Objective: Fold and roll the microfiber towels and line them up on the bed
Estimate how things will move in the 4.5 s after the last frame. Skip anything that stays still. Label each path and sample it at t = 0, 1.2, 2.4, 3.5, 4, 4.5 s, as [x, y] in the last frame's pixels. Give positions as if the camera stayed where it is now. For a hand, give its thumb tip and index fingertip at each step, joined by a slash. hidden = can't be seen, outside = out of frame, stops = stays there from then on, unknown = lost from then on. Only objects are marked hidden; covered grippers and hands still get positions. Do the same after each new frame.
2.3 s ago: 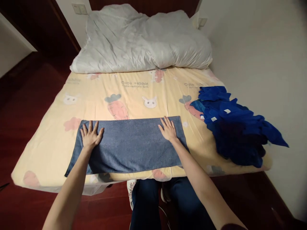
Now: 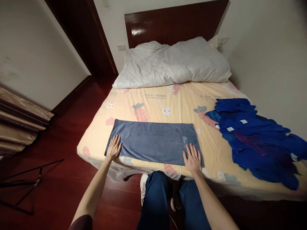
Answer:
left hand: [121, 143]/[120, 136] [128, 139]/[127, 131] [136, 162]/[134, 152] [154, 161]/[154, 160] [152, 160]/[153, 159] [147, 158]/[149, 162]
right hand: [185, 153]/[187, 145] [185, 153]/[187, 145] [185, 151]/[186, 144] [155, 123]/[154, 121] [152, 123]/[153, 120] [153, 116]/[154, 115]

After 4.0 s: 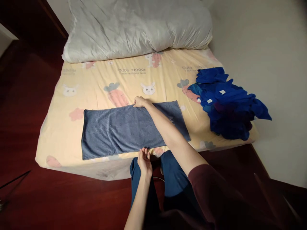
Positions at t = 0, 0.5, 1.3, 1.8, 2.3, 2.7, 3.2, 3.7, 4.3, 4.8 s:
gray-blue microfiber towel: [134, 129] [134, 129] [136, 154] [158, 179] outside [163, 182] [147, 114] [148, 135] [149, 141] [147, 134]
left hand: [141, 150]/[142, 149] [136, 153]/[139, 155] [35, 138]/[43, 133] [3, 138]/[6, 133] unknown
right hand: [134, 108]/[134, 105] [133, 101]/[134, 98] [198, 98]/[192, 92] [262, 129]/[267, 120] outside [222, 113]/[228, 109] [191, 117]/[194, 115] [172, 146]/[177, 145] [177, 153]/[180, 149] [168, 133]/[170, 131]

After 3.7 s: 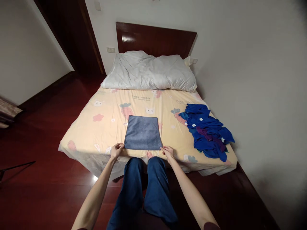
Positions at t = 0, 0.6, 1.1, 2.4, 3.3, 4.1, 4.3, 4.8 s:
left hand: [125, 145]/[123, 144] [124, 152]/[122, 150] [131, 127]/[128, 126] [131, 118]/[132, 119] [140, 132]/[140, 126] [136, 150]/[136, 141] [136, 149]/[136, 141] [131, 171]/[127, 162]
right hand: [159, 147]/[163, 149] [162, 155]/[166, 154] [159, 140]/[161, 140] [156, 119]/[157, 119] [151, 129]/[153, 124] [154, 145]/[154, 138] [153, 145]/[154, 138] [159, 162]/[155, 157]

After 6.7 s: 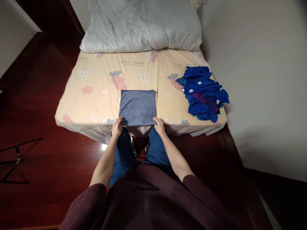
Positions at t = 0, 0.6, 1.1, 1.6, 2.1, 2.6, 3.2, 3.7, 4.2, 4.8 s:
left hand: [120, 124]/[125, 120] [119, 121]/[121, 118] [119, 120]/[118, 117] [119, 120]/[119, 117] [123, 122]/[124, 119] [123, 124]/[125, 116] [120, 122]/[124, 117] [120, 122]/[122, 118] stops
right hand: [157, 124]/[152, 119] [157, 119]/[157, 116] [157, 118]/[157, 116] [157, 118]/[157, 117] [155, 121]/[153, 117] [155, 123]/[153, 116] [158, 121]/[155, 117] [158, 120]/[156, 117] stops

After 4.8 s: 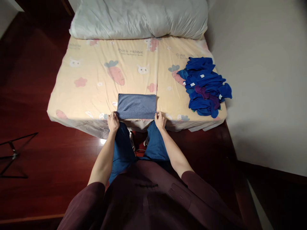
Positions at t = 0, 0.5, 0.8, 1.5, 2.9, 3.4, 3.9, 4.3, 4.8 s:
left hand: [116, 114]/[117, 112] [116, 115]/[117, 114] [118, 116]/[121, 113] [118, 119]/[120, 111] [116, 114]/[118, 110] [117, 114]/[118, 111] [118, 115]/[120, 111] [122, 119]/[120, 110] [118, 117]/[119, 110]

